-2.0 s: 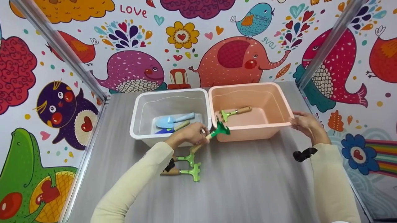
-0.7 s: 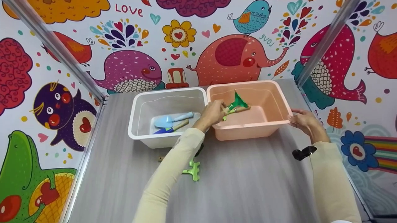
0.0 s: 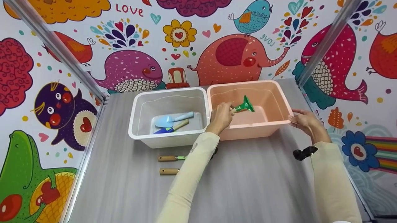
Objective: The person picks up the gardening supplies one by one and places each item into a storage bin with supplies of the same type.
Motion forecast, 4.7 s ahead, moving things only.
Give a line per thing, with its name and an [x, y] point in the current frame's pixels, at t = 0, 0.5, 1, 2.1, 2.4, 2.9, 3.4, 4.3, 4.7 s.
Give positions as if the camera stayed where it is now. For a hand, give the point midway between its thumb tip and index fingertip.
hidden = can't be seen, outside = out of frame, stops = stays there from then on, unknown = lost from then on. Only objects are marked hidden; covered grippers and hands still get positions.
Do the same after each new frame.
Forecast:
dark green hand rake: [235, 110] [236, 115] [236, 119] [234, 121] stops
left hand: [234, 114] [233, 119] [233, 121] [236, 118] [234, 122] [227, 124] [212, 131] [192, 148] [188, 161]

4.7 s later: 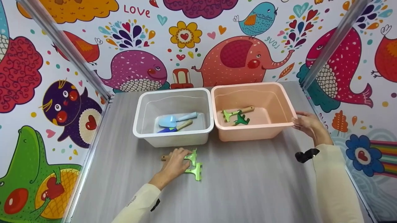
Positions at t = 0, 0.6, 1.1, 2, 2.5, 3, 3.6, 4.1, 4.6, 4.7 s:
light green rake with wooden handle: [185, 171] [185, 171] [185, 171] [181, 172] [182, 172] [185, 169] [193, 165] [201, 159] [210, 151] [213, 149]
left hand: [190, 160] [180, 171] [178, 174] [178, 173] [179, 173] [181, 171] [187, 166] [192, 160] [199, 153] [201, 151]

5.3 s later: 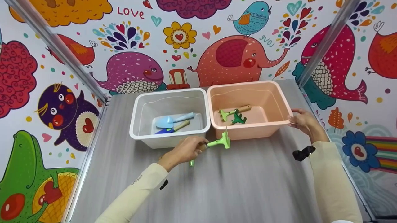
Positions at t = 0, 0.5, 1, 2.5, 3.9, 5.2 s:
light green rake with wooden handle: [208, 145] [215, 137] [219, 131] [236, 117] [237, 117] [236, 123]
left hand: [204, 150] [212, 144] [216, 140] [233, 123] [234, 120] [237, 123]

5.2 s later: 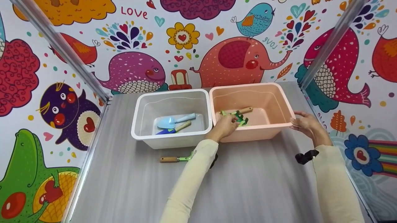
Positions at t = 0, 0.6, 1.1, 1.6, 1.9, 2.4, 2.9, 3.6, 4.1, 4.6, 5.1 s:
light green rake with wooden handle: [238, 125] [249, 124] stops
left hand: [239, 125] [236, 124] [237, 136] [225, 142] [215, 144] [198, 152] [181, 156] [172, 161] stops

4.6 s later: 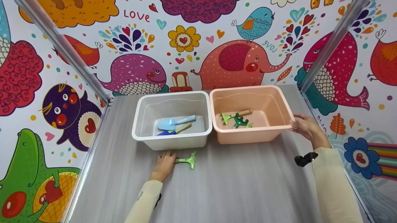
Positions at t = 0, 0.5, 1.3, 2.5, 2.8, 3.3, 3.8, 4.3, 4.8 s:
light green rake with wooden handle: [178, 160] [178, 161] [187, 158] [207, 153] [212, 150] [215, 144] [219, 134] [221, 127] [224, 118]
left hand: [174, 162] [174, 163] [182, 162] [202, 156] [208, 152] [210, 147] [215, 141] [218, 135] [223, 127]

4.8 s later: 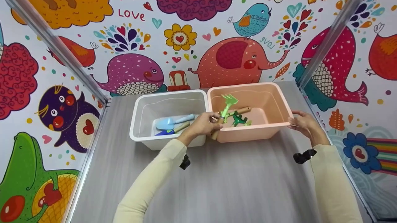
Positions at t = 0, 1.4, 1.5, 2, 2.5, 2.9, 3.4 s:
light green rake with wooden handle: [222, 117] [236, 105] [237, 106] [234, 110] [234, 117] [233, 124] [241, 123]
left hand: [221, 126] [234, 110] [235, 112] [232, 115] [232, 122] [231, 122] [237, 119]

